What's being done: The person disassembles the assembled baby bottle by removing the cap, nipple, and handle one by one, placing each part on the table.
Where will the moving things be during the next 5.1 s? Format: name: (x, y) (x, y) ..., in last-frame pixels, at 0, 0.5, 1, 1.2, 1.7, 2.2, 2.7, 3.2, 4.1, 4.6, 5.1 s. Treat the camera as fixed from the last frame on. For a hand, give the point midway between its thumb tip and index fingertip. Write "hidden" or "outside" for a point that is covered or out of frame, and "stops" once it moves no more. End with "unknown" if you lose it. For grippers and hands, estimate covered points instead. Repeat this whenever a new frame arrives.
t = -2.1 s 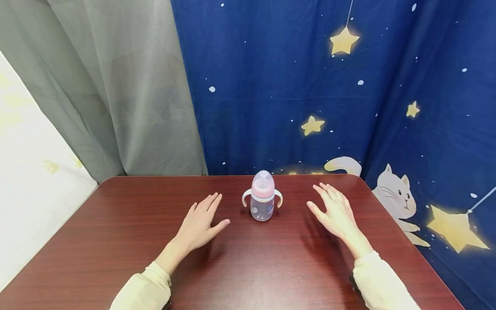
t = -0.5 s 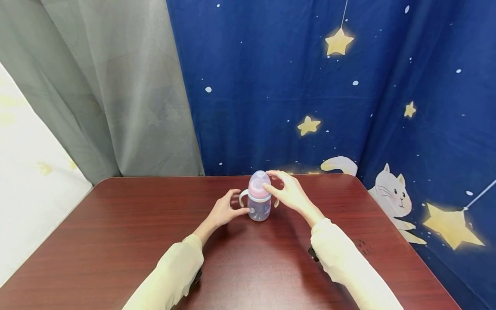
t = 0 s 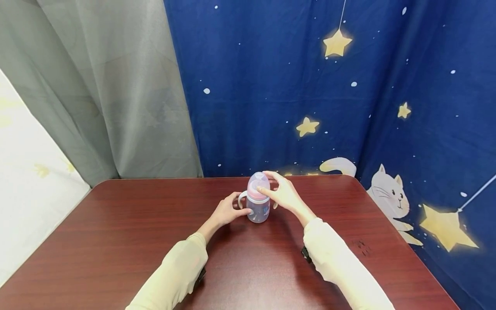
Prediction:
clear baby bottle with handles: (258, 210) (258, 210) (258, 212) (259, 211) (258, 212) (258, 215) (256, 219) (251, 221) (247, 226) (244, 229) (245, 233)
translucent dome bottle cap: (259, 182) (259, 182) (260, 183) (261, 181) (263, 180) (269, 184) (277, 189) (280, 192) (285, 205) (285, 217) (282, 226)
bottle nipple with pink collar: (258, 192) (258, 192) (259, 193) (260, 191) (261, 191) (265, 195) (270, 199) (272, 201) (275, 210) (274, 220) (275, 226)
left hand: (243, 205) (245, 205) (246, 205) (246, 204) (247, 205) (249, 208) (250, 214) (250, 215) (248, 221) (245, 227) (244, 231)
right hand: (255, 181) (255, 183) (255, 184) (257, 183) (258, 182) (265, 186) (274, 191) (276, 194) (276, 208) (271, 220) (264, 229)

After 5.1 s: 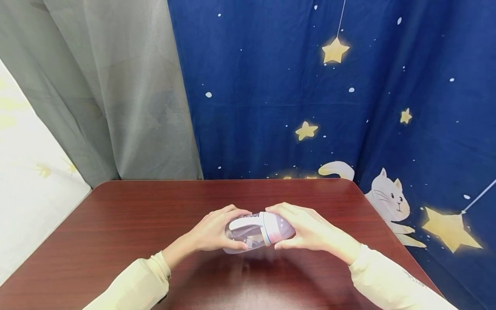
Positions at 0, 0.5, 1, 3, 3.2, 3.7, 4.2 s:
clear baby bottle with handles: (246, 234) (247, 236) (245, 235) (235, 237) (208, 234) (203, 226) (204, 227)
translucent dome bottle cap: (283, 227) (284, 230) (283, 230) (289, 231) (317, 217) (321, 211) (333, 207)
bottle nipple with pink collar: (276, 227) (277, 230) (275, 230) (265, 233) (237, 226) (233, 218) (233, 220)
left hand: (246, 232) (248, 234) (245, 235) (230, 238) (209, 235) (203, 226) (203, 228)
right hand: (265, 230) (267, 232) (265, 232) (278, 230) (300, 219) (306, 213) (319, 208)

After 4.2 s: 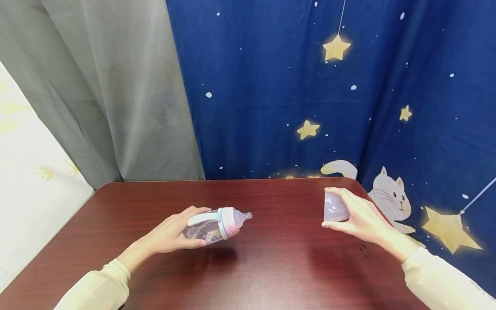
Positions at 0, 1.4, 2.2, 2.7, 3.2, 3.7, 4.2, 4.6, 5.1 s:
translucent dome bottle cap: (336, 207) (352, 200) (349, 204) (347, 207) (347, 212) (345, 215) (343, 221) (340, 227) (337, 232)
right hand: (322, 208) (342, 203) (340, 208) (339, 210) (338, 215) (338, 218) (335, 224) (332, 231) (330, 236)

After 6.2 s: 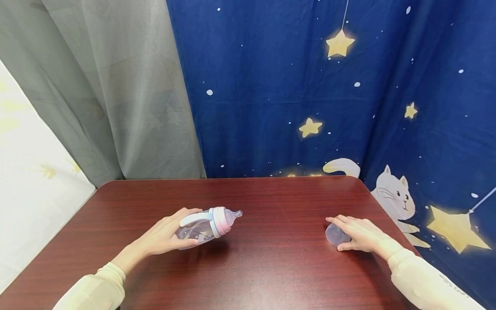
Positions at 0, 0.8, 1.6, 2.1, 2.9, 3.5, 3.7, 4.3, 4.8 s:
clear baby bottle with handles: (198, 227) (199, 228) (202, 228) (204, 229) (211, 230) (214, 230) (214, 230) (217, 231) (219, 231)
bottle nipple with pink collar: (226, 219) (227, 220) (229, 221) (232, 222) (239, 222) (241, 222) (241, 223) (244, 224) (247, 225)
left hand: (196, 229) (198, 229) (200, 229) (203, 230) (209, 231) (211, 231) (212, 232) (214, 232) (217, 232)
right hand: (329, 235) (330, 224) (319, 213) (305, 209) (283, 212) (266, 218) (262, 219) (257, 222) (253, 221)

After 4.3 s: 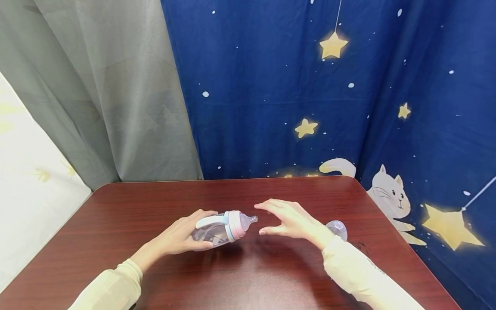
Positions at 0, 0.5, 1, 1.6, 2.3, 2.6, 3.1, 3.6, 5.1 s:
clear baby bottle with handles: (213, 231) (216, 231) (217, 231) (220, 231) (223, 231) (224, 231) stops
bottle nipple with pink collar: (240, 224) (243, 224) (244, 224) (247, 225) (250, 226) (251, 226) stops
left hand: (211, 232) (214, 232) (215, 231) (218, 231) (222, 230) (224, 230) stops
right hand: (253, 221) (249, 220) (242, 222) (239, 224) (239, 227) (241, 228) (243, 230) (244, 231) (246, 226)

